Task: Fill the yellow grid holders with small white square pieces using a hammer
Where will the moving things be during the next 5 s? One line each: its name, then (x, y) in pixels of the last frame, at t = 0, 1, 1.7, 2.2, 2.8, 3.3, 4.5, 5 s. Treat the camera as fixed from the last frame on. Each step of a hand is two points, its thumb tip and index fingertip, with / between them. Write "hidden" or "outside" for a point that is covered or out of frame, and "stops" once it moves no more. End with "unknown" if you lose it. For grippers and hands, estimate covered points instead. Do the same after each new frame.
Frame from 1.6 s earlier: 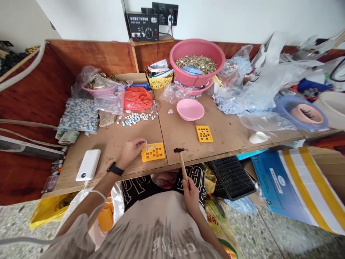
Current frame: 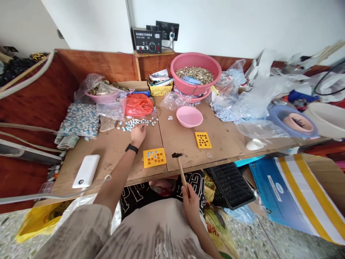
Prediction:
small hammer with wooden handle: (181, 170) (189, 172) (187, 172) (180, 167) (177, 165) (188, 174) (190, 170) (179, 167)
left hand: (144, 127)/(146, 126) (154, 136)/(154, 136) (157, 156)/(160, 156) (157, 156)/(159, 156) (148, 145)/(149, 142) (153, 124)/(153, 124) (161, 155)/(163, 156) (160, 157)/(159, 151)
right hand: (183, 187)/(182, 185) (191, 188)/(188, 187) (188, 187)/(185, 187) (183, 183)/(181, 181) (180, 180)/(178, 178) (189, 190)/(187, 188) (191, 186)/(188, 186) (183, 184)/(180, 179)

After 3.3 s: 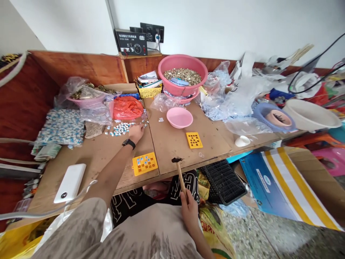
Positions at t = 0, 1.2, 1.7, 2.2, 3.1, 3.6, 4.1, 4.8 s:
small hammer with wooden handle: (181, 176) (183, 172) (171, 171) (175, 168) (186, 176) (183, 175) (177, 167) (175, 167)
yellow grid holder: (145, 163) (145, 163) (148, 162) (147, 155) (150, 147) stops
left hand: (143, 128)/(144, 128) (152, 159)/(155, 160) (152, 161)/(151, 155) (149, 150)/(147, 146) (147, 142)/(147, 142) (153, 146)/(155, 147) (153, 148)/(152, 143) (143, 141)/(143, 139)
right hand: (182, 193)/(181, 191) (184, 188)/(182, 189) (176, 187)/(173, 182) (178, 185)/(177, 183) (187, 192)/(185, 191) (185, 192)/(183, 191) (181, 184)/(179, 181) (178, 184)/(177, 181)

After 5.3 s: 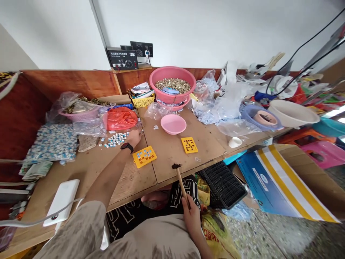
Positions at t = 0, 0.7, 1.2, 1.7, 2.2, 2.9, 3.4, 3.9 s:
small hammer with wooden handle: (181, 181) (180, 180) (178, 181) (179, 180) (179, 182) (178, 181) (180, 181) (174, 176)
left hand: (141, 135)/(142, 136) (130, 151)/(130, 150) (139, 159)/(142, 158) (144, 159)/(145, 159) (145, 158)/(144, 159) (143, 159)/(145, 159) (146, 158)/(148, 158) (145, 161)/(147, 159)
right hand: (183, 199)/(182, 196) (183, 197)/(182, 195) (181, 198)/(180, 195) (182, 198)/(181, 196) (182, 198)/(180, 196) (181, 197)/(180, 196) (182, 198)/(181, 197) (179, 192)/(177, 190)

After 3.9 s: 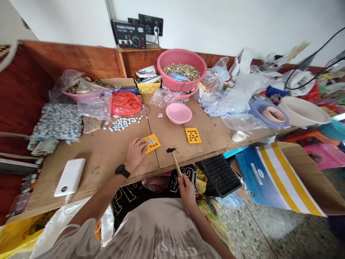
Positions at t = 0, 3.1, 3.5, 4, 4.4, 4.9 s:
small hammer with wooden handle: (176, 163) (175, 140) (175, 139) (160, 157) (166, 146) (167, 146)
left hand: (149, 147)/(151, 146) (147, 154)/(146, 153) (147, 154)/(146, 154) (148, 158)/(143, 150) (132, 144)/(133, 143) (127, 128)/(129, 129)
right hand: (180, 178)/(178, 176) (177, 152)/(176, 156) (177, 151)/(176, 155) (169, 170)/(167, 166) (173, 161)/(172, 161) (172, 156)/(173, 161)

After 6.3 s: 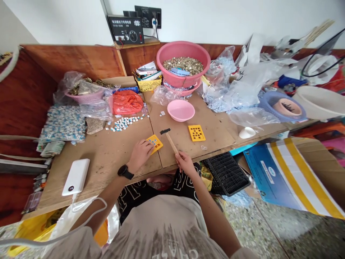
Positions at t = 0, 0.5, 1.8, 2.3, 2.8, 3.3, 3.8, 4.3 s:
small hammer with wooden handle: (171, 142) (171, 143) (173, 141) (178, 137) (177, 138) (178, 137) (178, 139) (178, 142)
left hand: (154, 148)/(155, 150) (153, 148)/(153, 148) (147, 144)/(145, 139) (146, 115)/(147, 115) (149, 116)/(149, 116) (155, 141)/(154, 143) (161, 143)/(159, 145) (160, 147)/(160, 148)

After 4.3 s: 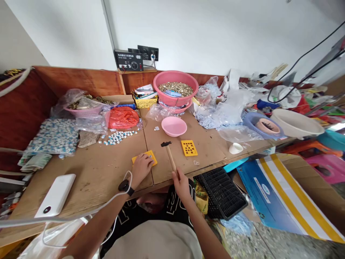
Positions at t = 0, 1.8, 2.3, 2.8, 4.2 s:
small hammer with wooden handle: (171, 157) (167, 153) (168, 153) (168, 153) (170, 150)
left hand: (153, 161)/(153, 163) (140, 135)/(138, 136) (150, 161)/(149, 163) (152, 164)/(152, 166) (130, 132)/(130, 133)
right hand: (174, 171)/(172, 171) (169, 164)/(168, 168) unknown

